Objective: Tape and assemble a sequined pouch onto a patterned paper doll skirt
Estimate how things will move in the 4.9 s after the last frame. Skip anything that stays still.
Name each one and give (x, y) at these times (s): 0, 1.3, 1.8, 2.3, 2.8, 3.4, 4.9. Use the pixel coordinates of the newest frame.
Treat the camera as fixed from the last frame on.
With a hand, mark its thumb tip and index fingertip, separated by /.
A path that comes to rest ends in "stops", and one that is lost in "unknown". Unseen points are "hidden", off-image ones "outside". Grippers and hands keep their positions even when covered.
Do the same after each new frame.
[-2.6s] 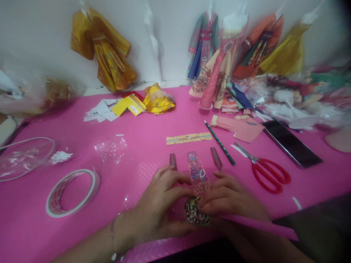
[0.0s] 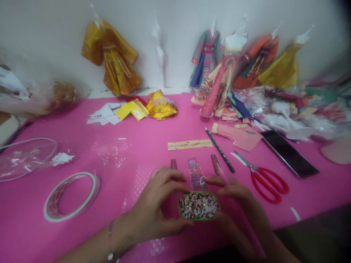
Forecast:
pink sequin picker pen: (239, 208) (238, 217) (287, 220) (270, 217) (264, 217) (263, 217) (209, 226)
right hand: (220, 211)/(220, 198) (207, 225)/(218, 203) (245, 217)/(232, 199) (228, 211)/(220, 210) (225, 208)/(217, 211) (226, 208)/(215, 209) (197, 244)/(198, 245)

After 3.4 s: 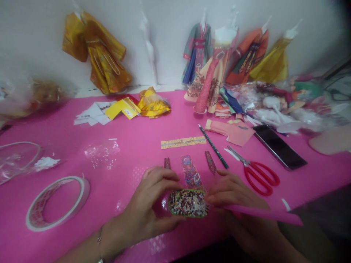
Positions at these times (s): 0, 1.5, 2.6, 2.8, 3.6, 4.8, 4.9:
green oval tray of sequins: (189, 203) (193, 208) (193, 214) (192, 215) (194, 216) stops
pink sequin picker pen: (253, 211) (202, 224) (207, 222) (205, 220) (215, 217) (242, 235) (237, 233)
left hand: (186, 216)/(183, 190) (183, 219)/(189, 197) (186, 223)/(192, 199) (187, 225)/(191, 201) (188, 227)/(194, 201) stops
right hand: (219, 204)/(207, 206) (189, 243)/(191, 244) (189, 251)/(191, 240) (189, 250)/(189, 238) (205, 240)/(200, 246) (207, 222)/(194, 226) (205, 220)/(195, 225)

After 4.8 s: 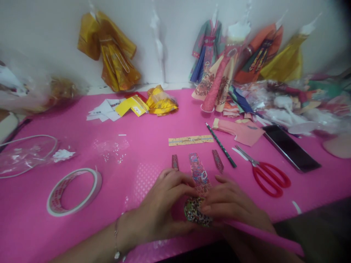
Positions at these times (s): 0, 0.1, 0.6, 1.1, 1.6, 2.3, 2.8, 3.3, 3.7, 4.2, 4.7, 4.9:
green oval tray of sequins: (202, 213) (202, 213) (201, 214) (200, 214) (201, 215) (195, 192) (183, 169) (183, 170) stops
pink sequin picker pen: (253, 231) (247, 229) (247, 234) (246, 233) (245, 233) (272, 185) (235, 173) (228, 174) (228, 174) stops
left hand: (198, 224)/(203, 197) (198, 222)/(203, 198) (198, 223)/(203, 198) (199, 223)/(204, 199) (198, 222)/(205, 201) (191, 200)/(191, 180) (180, 175)/(176, 161) (181, 176)/(178, 163) stops
right hand: (216, 217)/(204, 219) (215, 215)/(205, 219) (212, 219)/(203, 223) (213, 219)/(204, 224) (212, 218)/(204, 224) (243, 189)/(245, 182) (222, 178)/(219, 174) (215, 181)/(212, 179) stops

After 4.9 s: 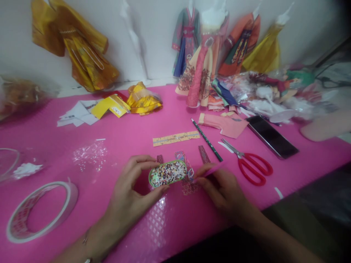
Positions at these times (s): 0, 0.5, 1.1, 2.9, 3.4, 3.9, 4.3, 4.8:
green oval tray of sequins: (168, 174) (169, 175) (180, 191) (189, 211) (190, 220) stops
pink sequin picker pen: (211, 171) (223, 171) (214, 189) (242, 231) (235, 231) (231, 233) (230, 233) (234, 226)
left hand: (165, 180)/(161, 167) (165, 181)/(162, 168) (178, 206)/(173, 182) (184, 226)/(184, 194) (186, 235)/(187, 202) stops
right hand: (200, 179)/(197, 177) (206, 174)/(206, 172) (193, 214)/(196, 185) (226, 247)/(203, 227) (198, 230)/(189, 231) (195, 228)/(187, 233) (194, 232)/(184, 234) (198, 228)/(192, 228)

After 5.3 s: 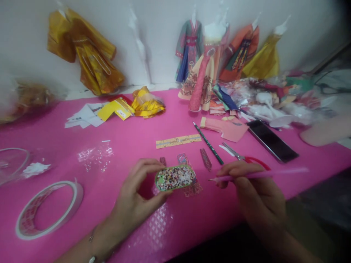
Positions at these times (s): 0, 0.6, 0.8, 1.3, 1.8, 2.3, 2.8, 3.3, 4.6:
green oval tray of sequins: (175, 178) (170, 173) (170, 173) (171, 174) (172, 175) (172, 175) (172, 175) (175, 178) (192, 215)
pink sequin picker pen: (258, 175) (217, 173) (215, 174) (216, 173) (216, 173) (215, 173) (218, 172) (234, 170) (235, 226)
left hand: (169, 186)/(167, 171) (164, 181)/(162, 166) (164, 182)/(162, 166) (165, 182)/(163, 168) (166, 182)/(164, 167) (166, 182)/(164, 168) (166, 182)/(164, 168) (168, 185)/(165, 171) (188, 229)/(190, 200)
right hand: (237, 179)/(230, 177) (205, 179)/(200, 179) (204, 180)/(199, 180) (203, 180)/(199, 180) (203, 181)/(198, 180) (204, 179)/(200, 180) (207, 177)/(202, 177) (217, 175)/(211, 174) (199, 220)/(192, 219)

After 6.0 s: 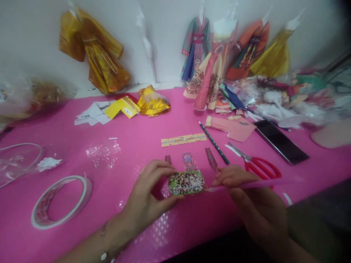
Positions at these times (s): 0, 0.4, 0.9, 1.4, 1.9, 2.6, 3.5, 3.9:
green oval tray of sequins: (187, 183) (175, 167) (176, 170) (177, 171) (177, 171) (177, 172) (175, 171) (181, 180)
pink sequin picker pen: (252, 184) (224, 172) (220, 172) (220, 172) (219, 172) (220, 173) (235, 166) (251, 169)
left hand: (182, 193)/(179, 175) (170, 175)/(166, 162) (171, 178)/(168, 163) (172, 178)/(168, 164) (172, 178)/(169, 164) (173, 179)/(169, 165) (170, 177)/(167, 164) (177, 190)/(173, 173)
right hand: (230, 189)/(224, 185) (214, 175)/(210, 175) (209, 178)/(205, 177) (208, 179)/(204, 178) (207, 179)/(204, 177) (207, 179)/(204, 178) (222, 169)/(218, 168) (235, 171)/(229, 170)

